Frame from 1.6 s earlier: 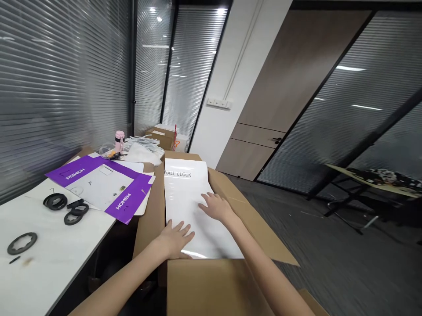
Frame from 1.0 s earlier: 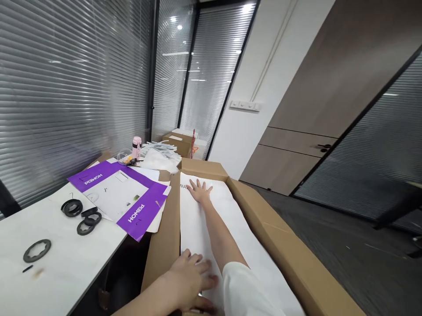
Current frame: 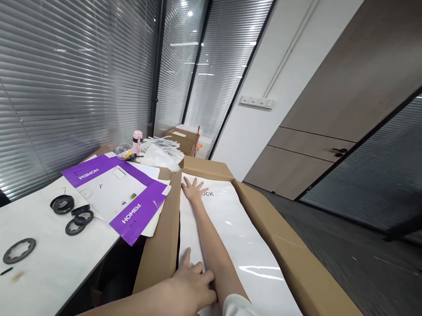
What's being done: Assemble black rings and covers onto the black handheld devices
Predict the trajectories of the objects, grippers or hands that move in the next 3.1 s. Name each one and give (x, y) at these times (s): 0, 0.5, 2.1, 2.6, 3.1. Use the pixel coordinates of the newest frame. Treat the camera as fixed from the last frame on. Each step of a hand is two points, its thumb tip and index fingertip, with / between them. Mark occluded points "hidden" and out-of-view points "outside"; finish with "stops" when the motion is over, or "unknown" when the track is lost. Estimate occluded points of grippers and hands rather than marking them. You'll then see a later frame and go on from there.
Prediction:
left hand: outside/(209, 302) (191, 293)/(198, 261) outside unknown

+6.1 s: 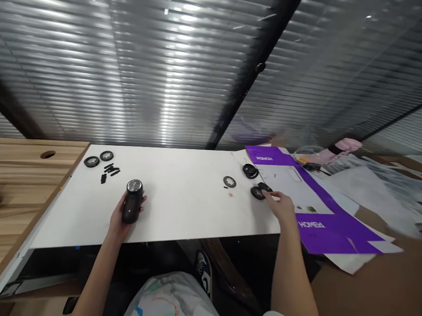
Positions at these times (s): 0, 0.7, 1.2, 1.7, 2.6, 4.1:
black handheld device: (133, 201) (141, 208) (143, 209) (137, 209) (138, 213) (148, 218)
black plastic ring: (265, 191) (152, 192) (155, 197) (152, 201) (152, 200) (160, 207)
left hand: (129, 191)/(135, 186) (138, 191)/(147, 188) (141, 192)/(151, 191) (140, 191)/(145, 203) (142, 199)/(147, 199) (149, 241)/(139, 218)
right hand: (260, 184)/(261, 191) (151, 190)/(153, 186) (154, 183)/(146, 189) (143, 189)/(137, 185) (148, 186)/(145, 181) (156, 187)/(146, 204)

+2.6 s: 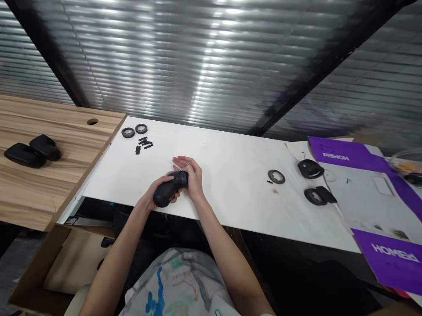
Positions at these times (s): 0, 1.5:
black handheld device: (169, 189) (179, 195)
black plastic ring: (184, 180) (194, 188)
left hand: (174, 177)/(178, 178) (178, 217)/(168, 194)
right hand: (181, 165)/(178, 159) (192, 167)/(178, 182)

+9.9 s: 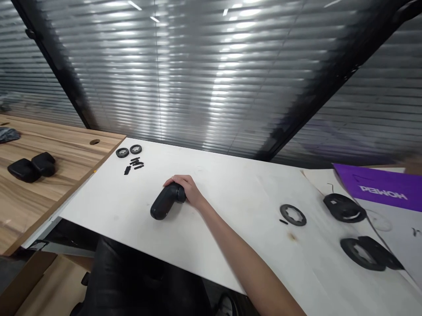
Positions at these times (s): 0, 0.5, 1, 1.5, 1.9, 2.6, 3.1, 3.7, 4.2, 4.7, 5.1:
black handheld device: (166, 199) (167, 199) (173, 196) (181, 183) (181, 182) (185, 186) (189, 188) (189, 188) (188, 190) (184, 189) (184, 189)
black plastic ring: (181, 194) (182, 192) (188, 189) (196, 178) (198, 181) (200, 181) (202, 182) (200, 181) (201, 182) (197, 181) (196, 181)
right hand: (171, 176)/(166, 187) (171, 176)/(167, 186) (183, 171)/(174, 182) (204, 163)/(189, 169) (196, 170)/(192, 163) (198, 171)/(188, 167) (199, 171)/(191, 173) (196, 171)/(188, 171) (199, 172)/(191, 175) (195, 173)/(187, 176) (195, 174)/(187, 176)

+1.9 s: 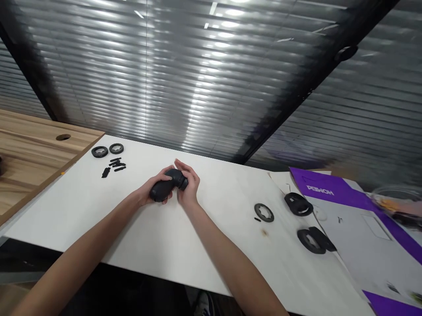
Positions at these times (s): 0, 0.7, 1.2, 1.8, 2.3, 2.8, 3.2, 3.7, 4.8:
black handheld device: (167, 184) (171, 188) (174, 190) (174, 190) (174, 192) (170, 191) (170, 191) (161, 174) (157, 172)
black plastic ring: (183, 183) (185, 183) (187, 183) (186, 183) (186, 184) (182, 183) (182, 183) hidden (172, 163)
left hand: (172, 177)/(176, 168) (179, 181)/(176, 171) (178, 182)/(169, 167) (177, 181)/(173, 165) (176, 182)/(174, 171) (174, 180)/(179, 185) (174, 180)/(178, 187) (166, 169)/(167, 155) (162, 168)/(168, 163)
right hand: (182, 172)/(178, 164) (184, 173)/(174, 168) (184, 173)/(176, 174) (182, 173)/(173, 172) (185, 173)/(177, 177) (182, 175)/(173, 177) (181, 175)/(172, 178) unknown

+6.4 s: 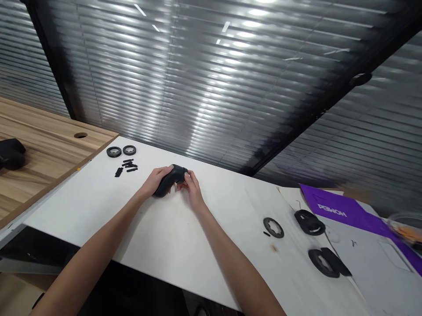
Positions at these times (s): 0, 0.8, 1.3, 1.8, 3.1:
left hand: (175, 164)/(172, 181) (173, 162)/(172, 179) (173, 162)/(172, 179) (176, 164)/(173, 180) (177, 167)/(174, 172)
right hand: (183, 171)/(181, 176) (178, 174)/(180, 167) stops

